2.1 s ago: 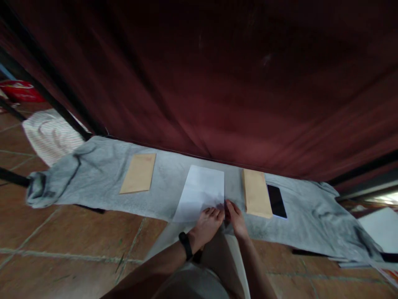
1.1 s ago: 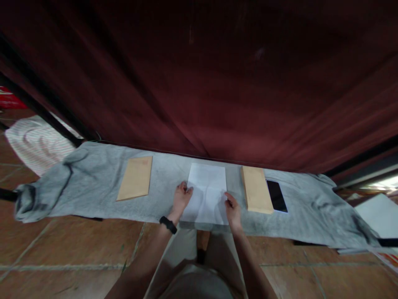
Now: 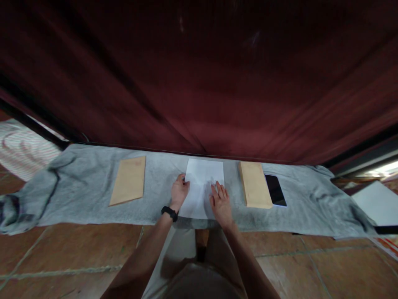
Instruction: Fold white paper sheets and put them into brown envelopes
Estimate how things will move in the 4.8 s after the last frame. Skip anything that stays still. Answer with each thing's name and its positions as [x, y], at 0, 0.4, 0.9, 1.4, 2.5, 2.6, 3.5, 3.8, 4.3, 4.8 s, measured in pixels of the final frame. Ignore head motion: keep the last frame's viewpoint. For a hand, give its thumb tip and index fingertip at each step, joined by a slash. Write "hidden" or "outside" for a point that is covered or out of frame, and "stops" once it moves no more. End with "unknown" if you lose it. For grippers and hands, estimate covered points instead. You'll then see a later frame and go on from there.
left hand: [187, 183]/[185, 176] [203, 187]/[203, 178] [200, 195]/[198, 183] [200, 195]/[198, 183] [206, 218]/[210, 211] [205, 217]/[210, 209] [211, 193]/[208, 182] [202, 190]/[200, 179] [203, 191]/[204, 181] [201, 189]/[199, 179]
right hand: [212, 197]/[212, 187] [209, 199]/[209, 188] [223, 207]/[223, 194] [201, 205]/[207, 192] [215, 203]/[218, 192] [215, 202]/[218, 191] [209, 201]/[208, 191] [208, 201]/[208, 190] [207, 191]/[207, 181] [207, 191]/[207, 181]

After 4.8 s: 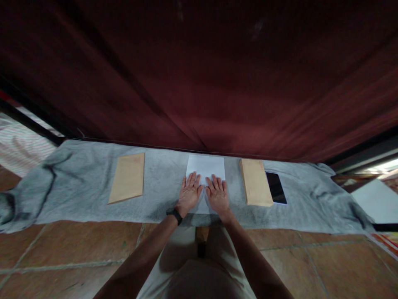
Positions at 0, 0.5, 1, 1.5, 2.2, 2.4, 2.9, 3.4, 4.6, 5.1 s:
white paper sheet: [205, 182] [204, 183] [203, 183] [205, 182] [206, 182] [207, 182] [206, 184] [205, 184] [204, 195] [205, 191]
left hand: [201, 186]/[199, 176] [213, 175]/[216, 168] [215, 168]/[216, 161] [196, 195]/[195, 184] [203, 210]/[204, 195] [199, 210]/[200, 196] [209, 220]/[213, 208] [208, 218]/[211, 206] [177, 223]/[187, 213] [187, 203]/[188, 200]
right hand: [208, 189]/[207, 179] [207, 188]/[208, 180] [206, 188]/[208, 179] [207, 188]/[207, 178] [208, 201]/[209, 190] [213, 204]/[215, 193] [223, 221]/[223, 206] [228, 220]/[224, 211] [227, 224]/[220, 219] [228, 208]/[222, 207]

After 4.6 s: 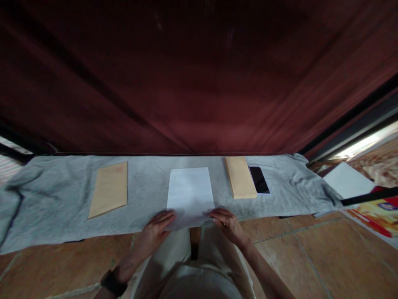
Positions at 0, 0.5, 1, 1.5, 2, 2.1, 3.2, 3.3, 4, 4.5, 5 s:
white paper sheet: [190, 196] [191, 191] [192, 185] stops
left hand: [165, 227]/[175, 216] [173, 206]/[175, 203] [175, 188]/[174, 193] [173, 182]/[173, 187] [174, 181]/[173, 185] [174, 181]/[173, 184] [174, 181]/[172, 182] [174, 181]/[171, 181] [174, 181]/[172, 182] [173, 181]/[170, 180] [192, 189]/[191, 180]
right hand: [214, 220]/[208, 216] [213, 204]/[208, 205] [210, 182]/[209, 186] [208, 175]/[208, 177] [207, 176]/[209, 176] [207, 176]/[210, 176] [196, 183]/[196, 175] [195, 185]/[196, 176] [194, 189]/[198, 178] stops

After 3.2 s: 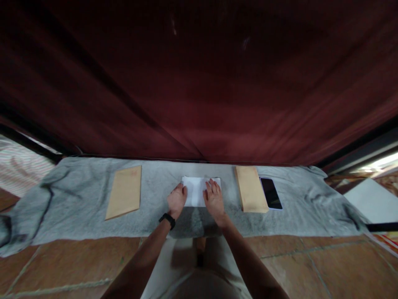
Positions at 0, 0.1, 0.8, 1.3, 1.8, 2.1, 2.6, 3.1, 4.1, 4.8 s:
white paper sheet: [200, 192] [200, 192] [201, 192] [201, 192] [200, 191] [200, 191] [200, 192] [200, 192] [201, 191] [208, 185]
left hand: [184, 189]/[182, 189] [184, 189]/[181, 188] [184, 188]/[182, 189] [183, 188]/[180, 187] [201, 198]/[201, 189] [200, 199]/[201, 189] [200, 199]/[201, 189] [193, 198]/[190, 188] [189, 202]/[188, 190] [177, 199]/[176, 189]
right hand: [206, 192]/[206, 183] [205, 194]/[206, 185] [203, 198]/[207, 186] [203, 198]/[207, 186] [205, 198]/[207, 186] [207, 196]/[207, 186] [204, 189]/[204, 181] [210, 187]/[212, 179] [211, 181]/[211, 175] [224, 187]/[224, 190]

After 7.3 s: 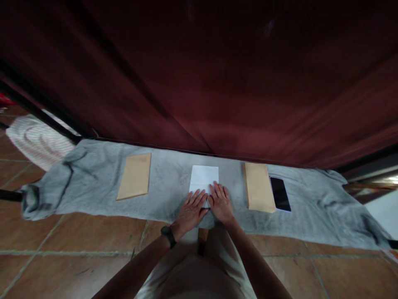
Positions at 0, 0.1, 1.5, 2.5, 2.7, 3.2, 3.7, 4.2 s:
white paper sheet: [204, 186] [204, 186] [205, 194] [206, 194] [208, 192] [209, 192] [204, 188] [213, 179]
left hand: [206, 211]/[208, 198] [203, 210]/[203, 196] [192, 213]/[195, 210] [187, 209]/[200, 200] [190, 209]/[203, 200] [190, 211]/[202, 202] [193, 200]/[198, 199] [194, 178]/[201, 181]
right hand: [210, 197]/[210, 186] [210, 197]/[210, 186] [217, 212]/[212, 209] [221, 205]/[214, 197] [205, 199]/[199, 192] [198, 182]/[196, 174] [197, 204]/[195, 191] [226, 191]/[225, 186]

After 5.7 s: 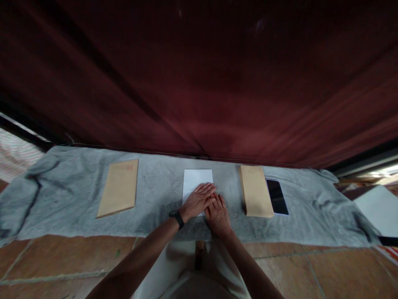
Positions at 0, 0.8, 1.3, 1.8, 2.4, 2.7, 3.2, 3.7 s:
left hand: [214, 200]/[217, 190] [193, 208]/[193, 196] [212, 204]/[214, 194] [200, 205]/[202, 193] [200, 205]/[201, 193] [200, 206]/[201, 193] [201, 203]/[203, 192] [198, 199]/[199, 187]
right hand: [206, 209]/[204, 199] [217, 203]/[215, 202] [215, 206]/[214, 197] [207, 205]/[206, 194] stops

